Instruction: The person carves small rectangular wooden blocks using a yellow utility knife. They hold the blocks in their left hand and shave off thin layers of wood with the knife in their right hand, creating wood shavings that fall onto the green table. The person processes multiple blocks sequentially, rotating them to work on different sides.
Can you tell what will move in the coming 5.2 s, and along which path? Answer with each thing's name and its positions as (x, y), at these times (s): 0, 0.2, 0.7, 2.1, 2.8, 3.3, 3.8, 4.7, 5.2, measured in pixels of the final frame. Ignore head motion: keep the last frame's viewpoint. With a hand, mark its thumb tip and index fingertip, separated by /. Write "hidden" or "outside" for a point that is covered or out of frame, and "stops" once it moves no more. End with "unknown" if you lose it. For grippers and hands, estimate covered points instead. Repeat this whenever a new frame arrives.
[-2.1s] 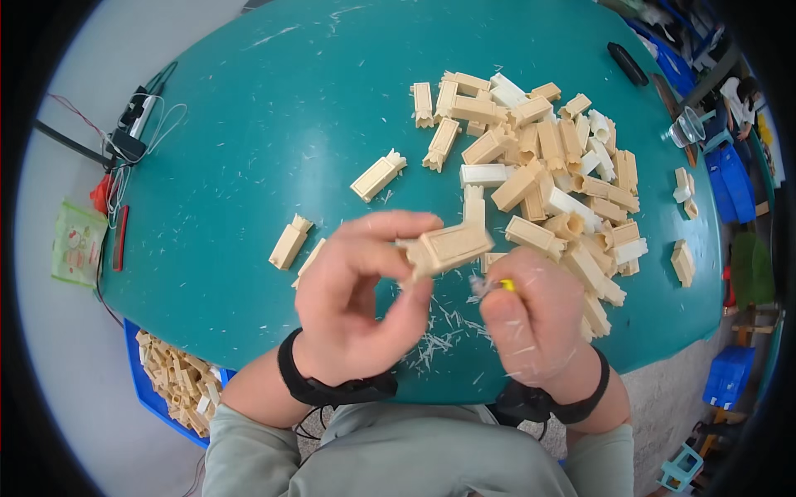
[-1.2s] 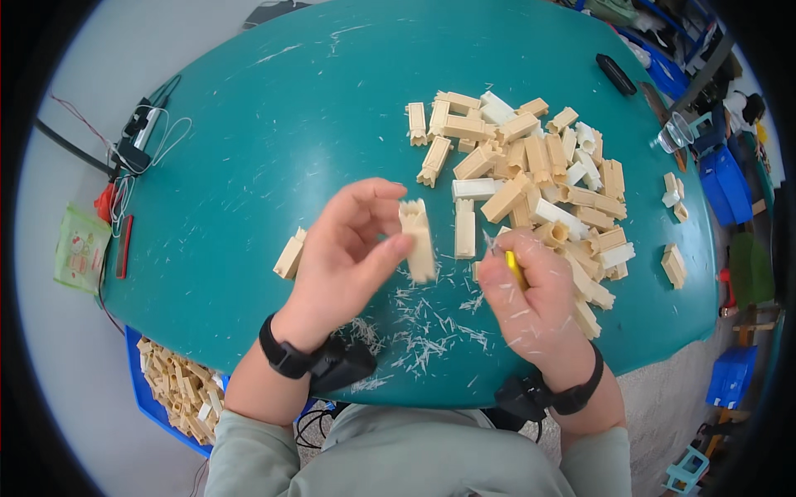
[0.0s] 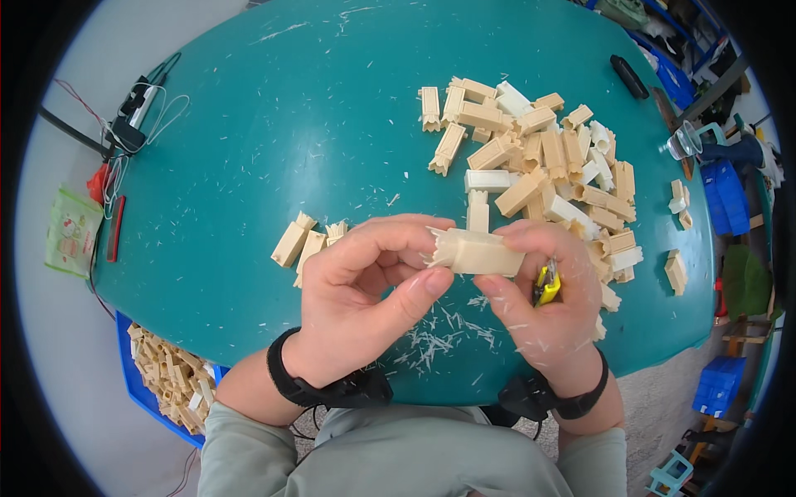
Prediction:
yellow utility knife: (547, 281) (549, 287) (494, 301) (530, 295) (496, 288) (498, 289) (486, 244) (504, 295) (508, 282)
cream carved block: (476, 252) (464, 240) (474, 237) (463, 270) (421, 273) (424, 276) (442, 260) (439, 277) (441, 283)
left hand: (437, 279)/(440, 243) (433, 276)/(428, 254) (445, 302)/(438, 286) (458, 304)/(468, 253) (443, 296)/(418, 246) (448, 301)/(424, 253) (450, 295)/(447, 230) (453, 302)/(445, 242) (449, 313)/(447, 263)
right hand: (481, 286)/(510, 241) (491, 300)/(528, 236) (460, 314)/(485, 299) (474, 296)/(489, 253) (468, 298)/(488, 294) (463, 298)/(492, 293) (494, 257)/(507, 270) (471, 309)/(500, 296) (476, 290)/(505, 282)

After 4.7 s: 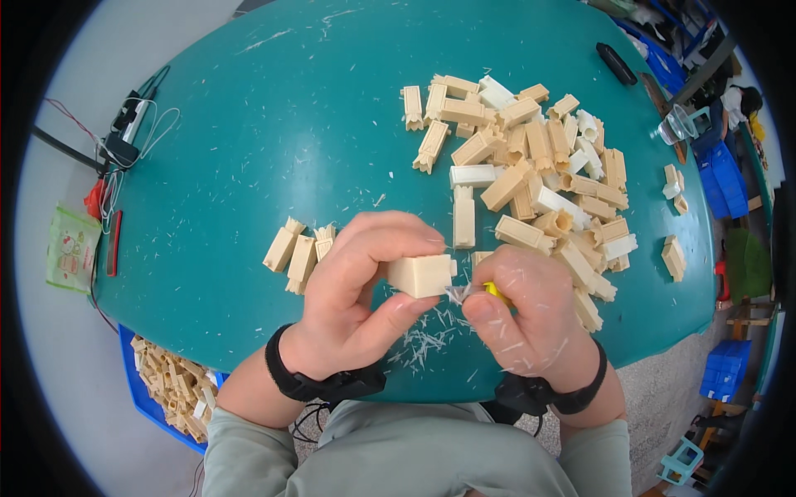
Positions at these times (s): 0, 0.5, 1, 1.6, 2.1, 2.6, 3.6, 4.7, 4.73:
yellow utility knife: (489, 290) (493, 277) (474, 260) (492, 264) hidden hidden (525, 284) (479, 300) (479, 300)
cream carved block: (418, 275) (420, 281) (418, 269) (432, 297) hidden hidden hidden hidden hidden
cream carved block: (464, 216) (464, 216) (464, 216) (464, 216) (464, 216) (429, 231) (452, 263) (456, 232) (455, 232)
left hand: (436, 299)/(423, 239) (432, 310)/(426, 261) (433, 301)/(429, 240) (432, 298)/(426, 284) (378, 238)/(386, 219) (422, 230)/(416, 210) (427, 289)/(423, 239) (422, 293)/(420, 286) (422, 293)/(420, 286)
right hand: (455, 306)/(485, 291) (460, 286)/(491, 277) (472, 274)/(485, 285) (461, 260)/(483, 271) (532, 216)/(531, 247) (523, 226)/(519, 245) (451, 301)/(480, 257) (446, 313)/(476, 304) (445, 314)/(475, 304)

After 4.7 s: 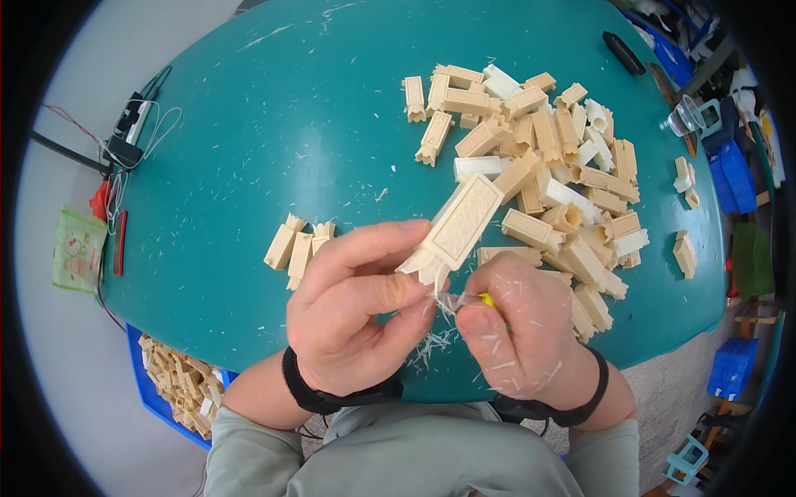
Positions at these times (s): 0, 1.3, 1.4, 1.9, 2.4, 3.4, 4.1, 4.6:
yellow utility knife: (484, 299) (571, 267) (563, 274) (501, 285) (490, 285) (482, 261) (502, 281) hidden
cream carved block: (456, 229) (481, 232) (473, 233) (406, 275) (405, 280) (411, 276) (422, 286) (424, 263)
left hand: (424, 292)/(420, 286) (426, 269)/(415, 228) (424, 262)/(416, 210) (432, 299)/(404, 245) (427, 300)/(391, 255) (439, 304)/(431, 224) (427, 313)/(423, 259) (431, 301)/(442, 245)
right hand: (447, 314)/(480, 303) (504, 256)/(520, 229) (488, 269)/(511, 229) (470, 303)/(487, 286) (458, 300)/(487, 295) (476, 273)/(498, 282) (459, 295)/(496, 285) (496, 251)/(512, 276)

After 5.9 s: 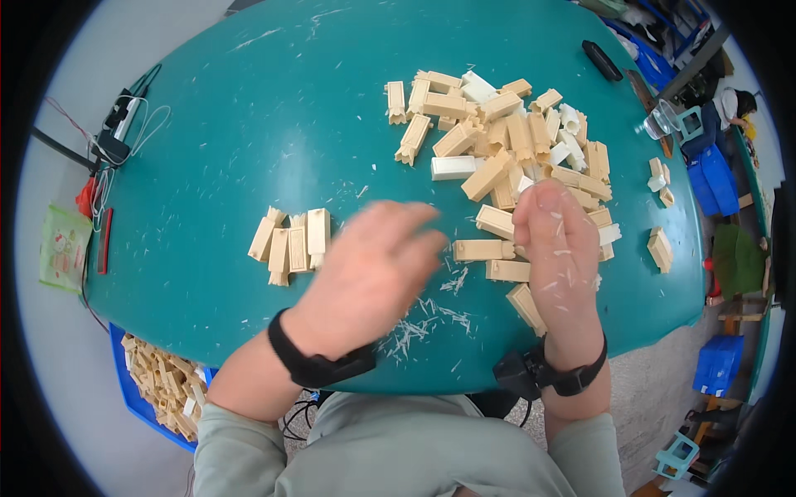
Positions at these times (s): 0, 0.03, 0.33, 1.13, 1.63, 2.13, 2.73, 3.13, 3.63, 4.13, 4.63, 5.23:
yellow utility knife: hidden hidden hidden (503, 267) (514, 249) (477, 272) (459, 276) (462, 273) (514, 236) (486, 252) (463, 269) (469, 264)
tan carved block: (483, 250) (483, 250) (466, 236) (441, 251) (405, 240) (430, 217) (433, 211) (426, 207) (440, 230) (391, 245) (379, 249) (391, 258)
left hand: (410, 254)/(421, 233) (432, 268)/(446, 249) (439, 264)/(434, 248) (425, 283)/(440, 214) (410, 266)/(392, 221) (401, 263)/(393, 244) (407, 266)/(401, 251) (403, 270)/(395, 259) (409, 280)/(397, 253) (422, 279)/(409, 216) (409, 277)/(377, 223) (419, 296)/(399, 253)
right hand: (534, 190)/(518, 210) (530, 190)/(515, 210) (517, 203)/(505, 213) (443, 279)/(466, 259) (463, 258)/(480, 229) (438, 283)/(468, 269) (424, 287)/(457, 281) (426, 281)/(461, 276) (468, 234)/(479, 232) (448, 271)/(463, 249) (433, 280)/(458, 276) (441, 261)/(469, 262)

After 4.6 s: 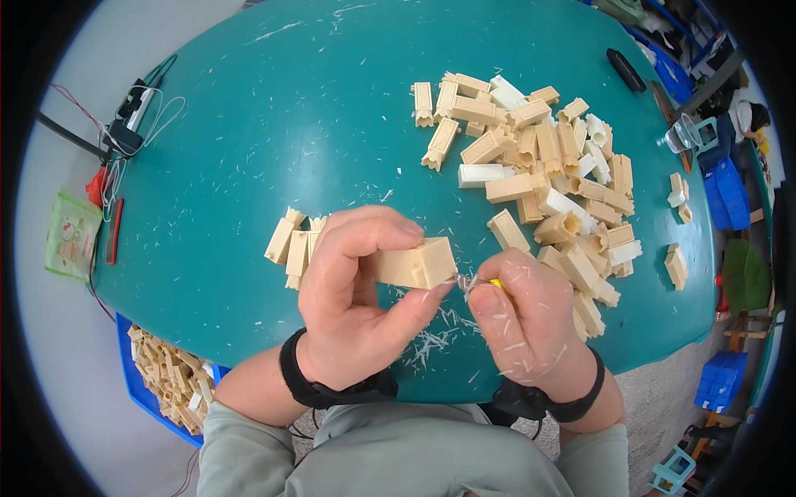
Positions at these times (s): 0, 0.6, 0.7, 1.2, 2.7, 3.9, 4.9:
yellow utility knife: (493, 285) (498, 279) (487, 237) (501, 284) (507, 277) (489, 221) (564, 264)
tan carved block: (414, 265) (424, 275) (468, 343) (422, 280) (435, 284) (449, 304) (366, 239)
tan carved block: (557, 229) (557, 229) (557, 229) (557, 229) (557, 229) (557, 229) (477, 266)
left hand: (438, 291)/(411, 236) (447, 310)/(432, 267) (464, 339)/(459, 305) (444, 306)/(434, 254) (439, 320)/(438, 264) (446, 302)/(449, 281) (462, 301)/(462, 218)
right hand: (463, 295)/(486, 291) (471, 276)/(498, 276) (482, 259)/(505, 264) (469, 297)/(499, 289) (475, 284)/(506, 274) (494, 238)/(513, 257) (501, 273)/(517, 216)

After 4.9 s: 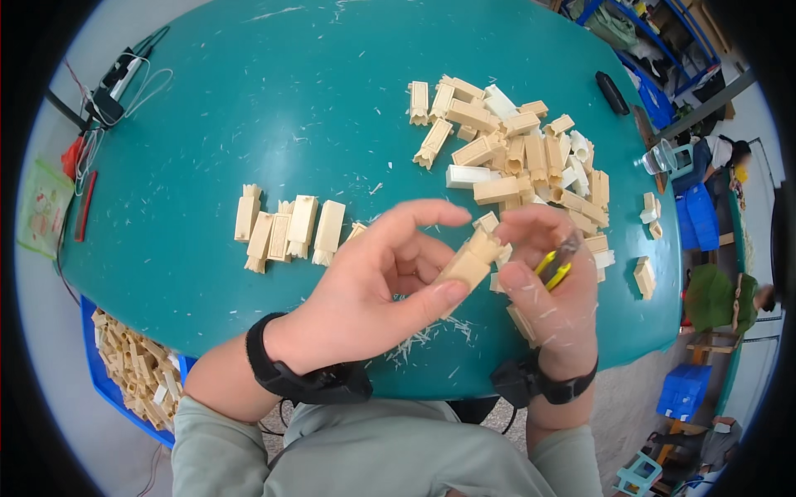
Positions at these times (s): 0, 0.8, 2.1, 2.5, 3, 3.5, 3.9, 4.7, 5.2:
yellow utility knife: (555, 265) (528, 274) (485, 292) (482, 293) (526, 271) (519, 284) (489, 282) (489, 282) (492, 289)
tan carved block: (470, 262) (454, 251) (472, 231) (463, 226) (473, 240) (444, 258) (420, 261) (426, 276) (425, 272)
left hand: (458, 294)/(460, 215) (447, 273)/(444, 184) (430, 284)/(433, 269) (426, 287)/(427, 274) (441, 292)/(430, 268) (440, 289)/(451, 232) (437, 287)/(419, 234) (436, 301)/(426, 258) (440, 299)/(432, 248)
right hand: (496, 269)/(513, 218) (468, 286)/(484, 249) (453, 305)/(477, 293) (447, 304)/(475, 291) (484, 274)/(497, 269) (472, 287)/(487, 247) (464, 292)/(478, 285) (462, 286)/(484, 283) (462, 300)/(487, 293)

